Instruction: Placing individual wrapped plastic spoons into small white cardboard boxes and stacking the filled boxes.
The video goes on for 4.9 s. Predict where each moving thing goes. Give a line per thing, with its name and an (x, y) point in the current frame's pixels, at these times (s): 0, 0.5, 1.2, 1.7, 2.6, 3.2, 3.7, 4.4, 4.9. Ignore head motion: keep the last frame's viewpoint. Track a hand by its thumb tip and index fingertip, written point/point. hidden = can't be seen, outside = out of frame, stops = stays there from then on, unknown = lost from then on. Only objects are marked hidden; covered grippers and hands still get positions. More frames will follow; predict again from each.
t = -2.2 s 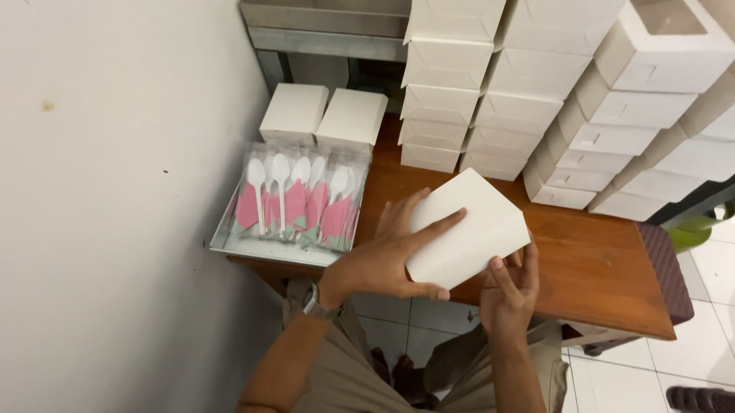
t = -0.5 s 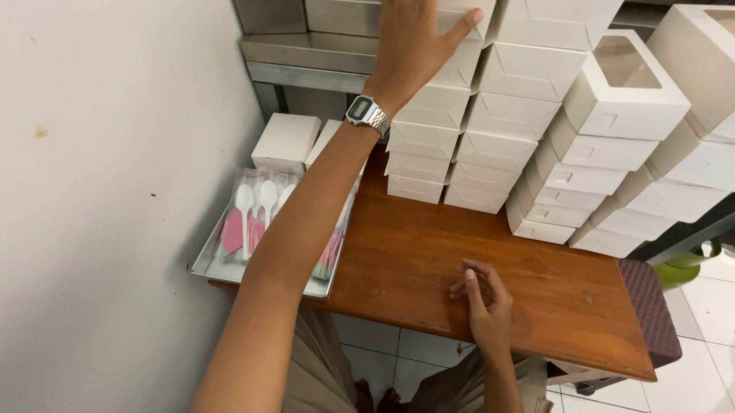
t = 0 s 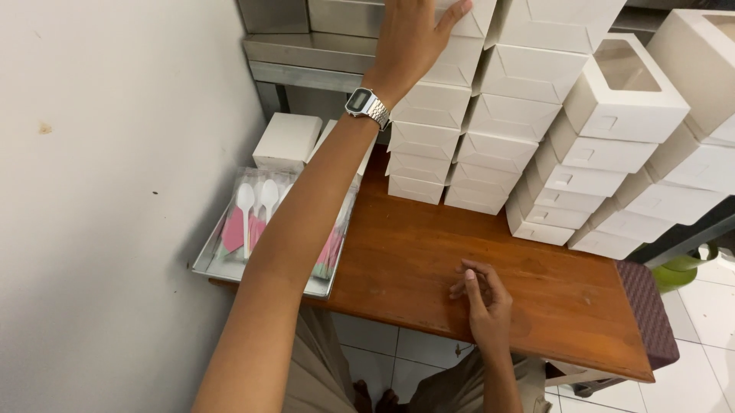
white cardboard box: (287, 142) (287, 142) (287, 142) (305, 139) (288, 126) (336, 176) (445, 263) (450, 291) (451, 295)
right hand: (469, 275)/(460, 264) (469, 274)/(461, 264) (471, 275)/(464, 267) (475, 273)/(469, 265) (471, 270)/(464, 265) (459, 275)/(450, 270) (456, 294)/(498, 237) (480, 317)/(476, 272) (512, 225)/(518, 245)

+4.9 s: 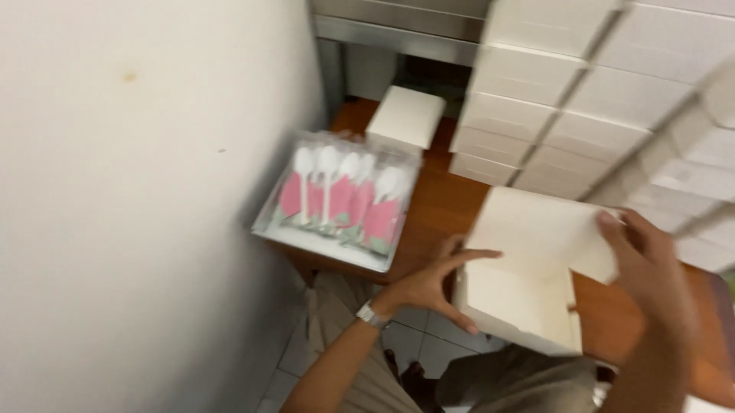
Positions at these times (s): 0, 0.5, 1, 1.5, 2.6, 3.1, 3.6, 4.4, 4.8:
white cardboard box: (528, 287) (503, 275) (508, 261) (514, 268) (514, 266) (520, 267) (531, 266) (521, 270) (515, 266)
wrapped plastic spoon with pink napkin: (332, 187) (332, 187) (323, 192) (345, 186) (528, 275) (555, 281) stops
left hand: (470, 334)/(497, 258) (458, 330)/(479, 235) (459, 332)/(473, 246) (461, 331)/(471, 238) (481, 328)/(459, 241) (477, 318)/(456, 217) (489, 299)/(474, 221) (465, 255)/(471, 232) (453, 239)/(460, 218)
right hand: (603, 218)/(607, 241) (535, 190)/(553, 161) (327, 186)/(367, 204) (345, 183)/(361, 185) (519, 293)/(511, 271) (652, 247)/(645, 264) (603, 272)/(628, 235) (583, 296)/(588, 267) (581, 287)/(597, 254)

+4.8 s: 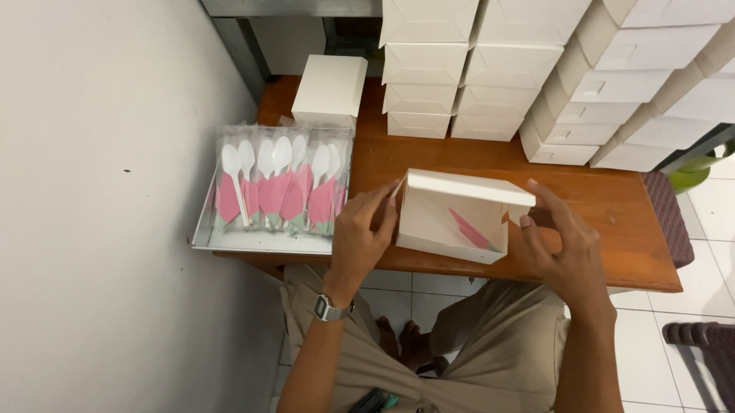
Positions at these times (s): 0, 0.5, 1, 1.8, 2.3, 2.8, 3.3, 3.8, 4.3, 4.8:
white cardboard box: (457, 216) (459, 212) (459, 214) (452, 214) (455, 210) (454, 219) (457, 231) (487, 213) (476, 221) (468, 223)
left hand: (393, 204)/(396, 181) (413, 224)/(407, 200) (409, 231)/(404, 205) (416, 243)/(408, 203) (415, 232)/(412, 198) (392, 194)/(393, 168) (406, 192)/(418, 172) (478, 289)/(432, 179) (496, 266)/(453, 178) (470, 269)/(461, 215)
right hand: (523, 221)/(531, 185) (513, 236)/(512, 210) (515, 243)/(509, 212) (486, 247)/(494, 224) (489, 254)/(495, 218) (476, 280)/(512, 187) (467, 270)/(505, 211) (517, 222)/(514, 193) (492, 248)/(489, 214) (492, 236)/(486, 202)

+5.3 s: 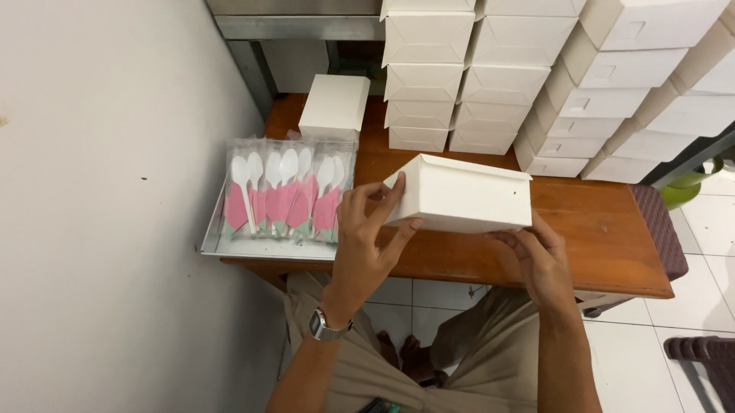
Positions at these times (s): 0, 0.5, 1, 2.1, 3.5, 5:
white cardboard box: (462, 196) (458, 193) (433, 208) (483, 172) (460, 188) outside
left hand: (420, 224)/(404, 178) (409, 206)/(405, 189) (392, 178)/(414, 166) (386, 161)/(415, 162) (453, 217)/(440, 175) (440, 236)/(418, 196)
right hand: (515, 231)/(513, 197) (516, 232)/(519, 219) (418, 311)/(428, 286) (483, 217)/(508, 179) (548, 205)/(495, 187) (621, 33)/outside

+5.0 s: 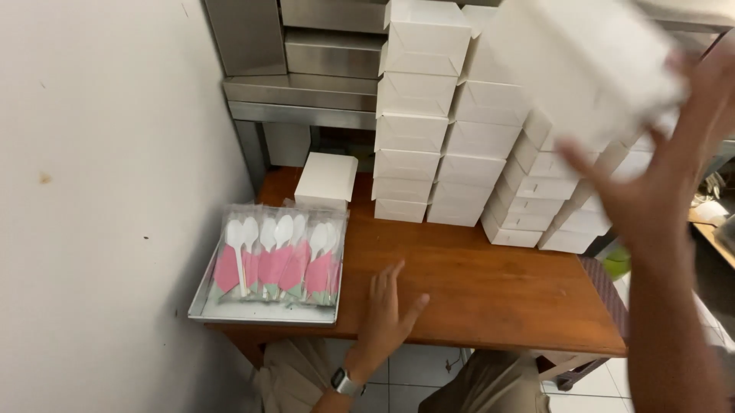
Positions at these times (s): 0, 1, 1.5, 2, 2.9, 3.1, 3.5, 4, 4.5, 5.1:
white cardboard box: (586, 63) (507, 12) (509, 20) (512, 29) hidden hidden hidden hidden hidden hidden
white cardboard box: (325, 181) (325, 181) (325, 181) (325, 181) (331, 174) (324, 170) (299, 157) (408, 265) (450, 286) (450, 294)
left hand: (425, 295)/(403, 260) (426, 303)/(412, 283) (427, 303)/(412, 283) (422, 306)/(420, 290) (352, 200)/(316, 158) (336, 199)/(320, 150) (305, 195)/(311, 138) (388, 307)/(404, 234) (431, 327)/(436, 255) (425, 341)/(395, 263)
right hand: (551, 145)/(656, 72) (503, 2)/outside unknown

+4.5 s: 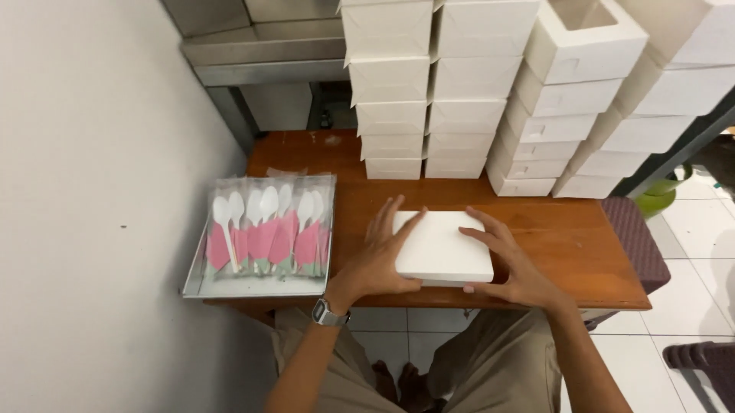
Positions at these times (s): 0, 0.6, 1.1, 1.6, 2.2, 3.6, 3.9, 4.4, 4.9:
white cardboard box: (443, 247) (442, 255) (437, 255) (419, 258) (423, 245) (420, 251) (426, 245) (431, 242) (437, 248)
wrapped plastic spoon with pink napkin: (263, 231) (263, 231) (263, 231) (263, 231) (262, 231) (445, 234) (439, 252) (436, 248) (444, 260)
left hand: (422, 291)/(426, 215) (415, 307)/(383, 227) (404, 315)/(402, 229) (390, 317)/(386, 222) (392, 317)/(386, 227) (402, 311)/(384, 221) (410, 312)/(384, 219) (413, 306)/(384, 223) (413, 299)/(373, 224)
right hand: (461, 293)/(457, 232) (478, 221)/(478, 185) (470, 174)/(468, 163) (404, 176)/(407, 141) (256, 226)/(297, 208) (443, 223)/(448, 203) (438, 243)/(435, 225) (436, 251)/(429, 239) (456, 242)/(459, 236)

